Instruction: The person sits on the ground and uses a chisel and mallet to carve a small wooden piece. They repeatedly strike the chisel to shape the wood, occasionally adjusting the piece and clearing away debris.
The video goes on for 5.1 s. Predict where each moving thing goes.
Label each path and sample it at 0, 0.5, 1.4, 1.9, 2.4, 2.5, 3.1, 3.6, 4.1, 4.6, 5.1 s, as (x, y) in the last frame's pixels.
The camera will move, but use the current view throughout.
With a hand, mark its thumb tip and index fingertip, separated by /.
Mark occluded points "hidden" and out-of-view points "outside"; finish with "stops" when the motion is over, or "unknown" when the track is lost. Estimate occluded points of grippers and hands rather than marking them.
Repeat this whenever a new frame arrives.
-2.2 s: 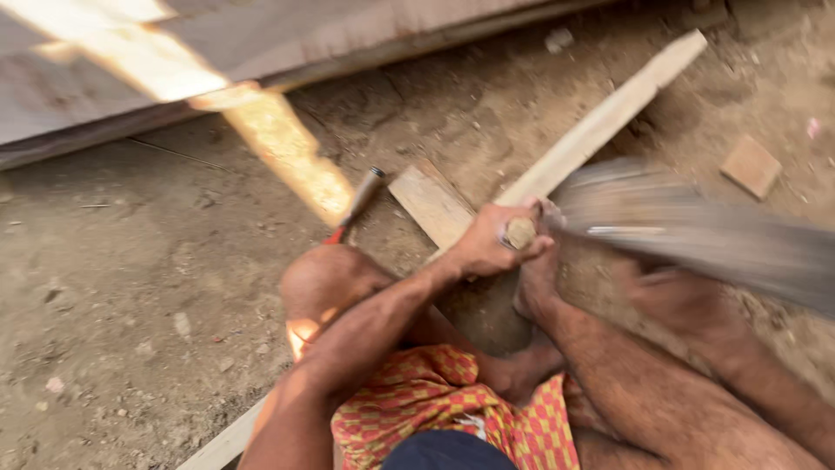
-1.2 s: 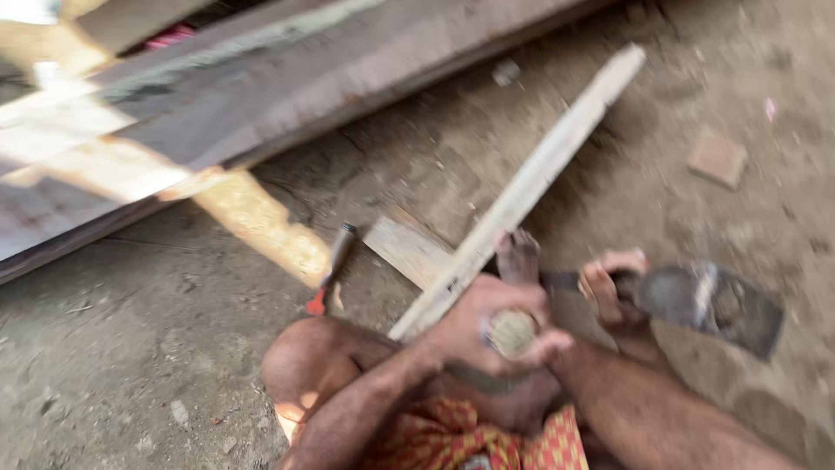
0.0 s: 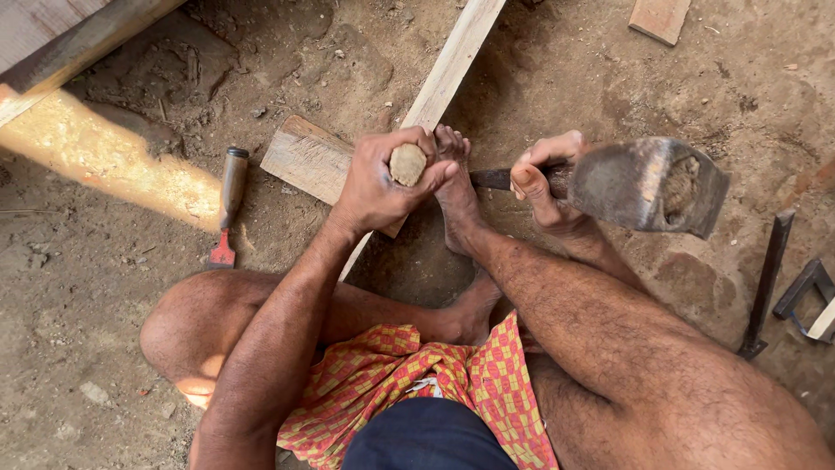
wooden-handled chisel: (407, 164) (400, 173) (435, 145) (433, 139) (434, 169) (443, 125) (401, 263) (429, 135) (421, 175) (440, 131) (429, 147)
iron adze with dark wooden handle: (626, 185) (542, 186) (492, 132) (490, 122) (644, 191) (630, 172) (657, 244) (619, 235) (635, 246) (631, 215) (471, 208)
left hand: (457, 172)/(428, 168) (432, 191)/(426, 174) (462, 175)/(464, 156) (453, 167)/(454, 153) (467, 153)/(449, 171) (473, 134)/(458, 156) (461, 208)/(455, 209) (440, 149)/(426, 178) (473, 128)/(454, 153) (456, 154)/(433, 114) (441, 170)/(429, 120)
right hand: (432, 167)/(430, 127) (428, 168)/(442, 131) (476, 199)/(491, 181) (484, 197)/(499, 179) (530, 178)/(549, 175) (523, 176)/(542, 173) (460, 165)/(473, 162) (454, 172)/(468, 174) (422, 186)/(425, 154) (428, 195)/(433, 159) (491, 202)/(522, 180)

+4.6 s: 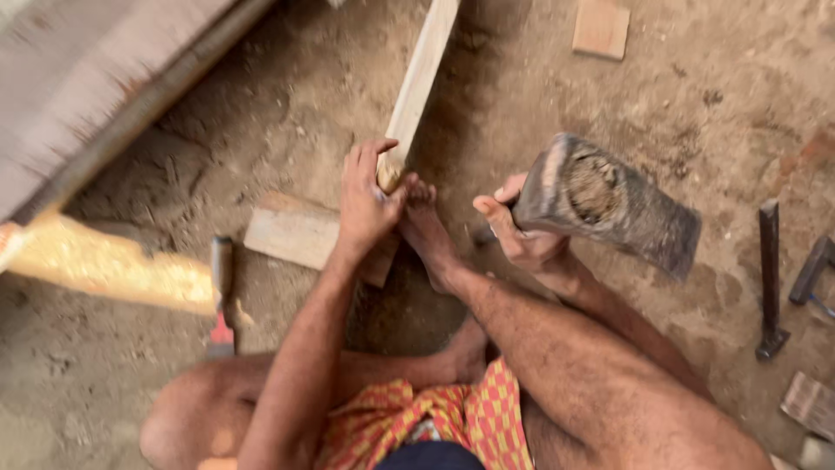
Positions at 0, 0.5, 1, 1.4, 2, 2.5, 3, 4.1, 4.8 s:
wooden-handled chisel: (389, 172) (384, 187) (380, 202) (377, 212) (323, 239) (348, 270) (295, 188) (314, 177) (262, 211)
iron adze with dark wooden handle: (590, 202) (413, 236) (453, 232) (438, 212) (584, 214) (597, 238) (613, 248) (626, 250) (643, 258)
left hand: (408, 188)/(379, 159) (400, 205)/(378, 165) (397, 204)/(386, 172) (395, 213)/(388, 188) (345, 257)/(328, 236) (354, 277)/(331, 255) (332, 200)/(313, 175) (354, 183)/(331, 173) (309, 207)/(298, 200)
right hand: (399, 229)/(396, 196) (428, 227)/(450, 201) (448, 211)/(469, 201) (457, 211)/(471, 203) (398, 231)/(399, 205) (393, 212)/(400, 199) (390, 213)/(393, 210) (384, 206)/(401, 197) (402, 209)/(408, 207)

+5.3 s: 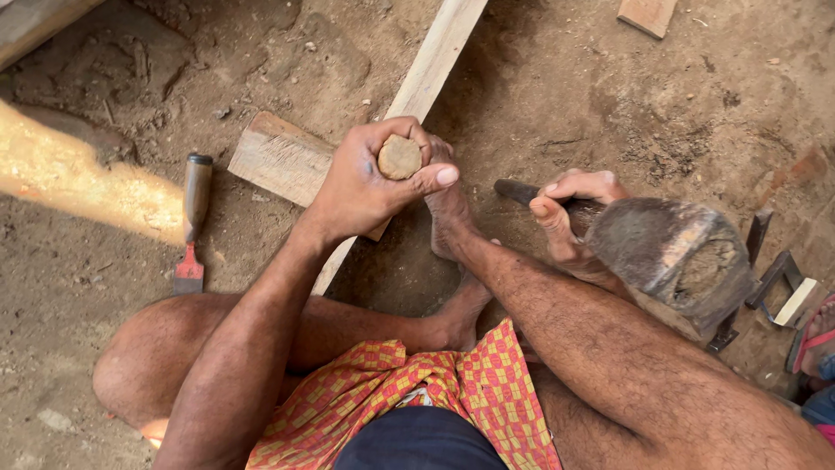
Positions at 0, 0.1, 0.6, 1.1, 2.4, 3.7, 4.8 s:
wooden-handled chisel: (399, 158) (399, 151) (407, 159) (426, 181) (438, 116) (364, 134) (418, 158)
iron adze with dark wooden handle: (655, 253) (664, 253) (673, 254) (664, 236) (629, 228) (647, 256) (668, 157)
left hand: (453, 176)/(423, 173) (451, 169)/(421, 167) (460, 177)/(431, 174) (464, 198)/(438, 186) (475, 136)/(444, 132) (419, 138)/(391, 146) (438, 184)/(433, 171)
right hand: (400, 160)/(410, 145) (410, 156)/(410, 148) (410, 154)/(414, 149) (409, 189)/(411, 142) (398, 176)/(411, 152) (524, 196)/(547, 192) (492, 209)/(501, 162)

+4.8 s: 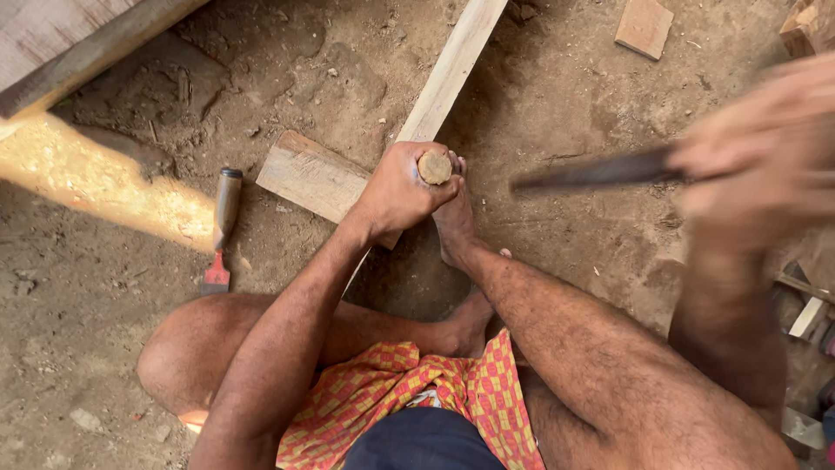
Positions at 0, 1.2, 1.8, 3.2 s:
wooden-handled chisel: (434, 167) (447, 107) (391, 146) (431, 186)
iron adze with dark wooden handle: (678, 162) (607, 231) (653, 222) (557, 186)
left hand: (454, 192)/(449, 179) (458, 132)/(450, 134) (438, 153)/(411, 156) (463, 201)/(457, 185)
right hand: (506, 215)/(515, 170) (433, 202)/(431, 176) (419, 161)/(424, 146) (507, 200)/(514, 179)

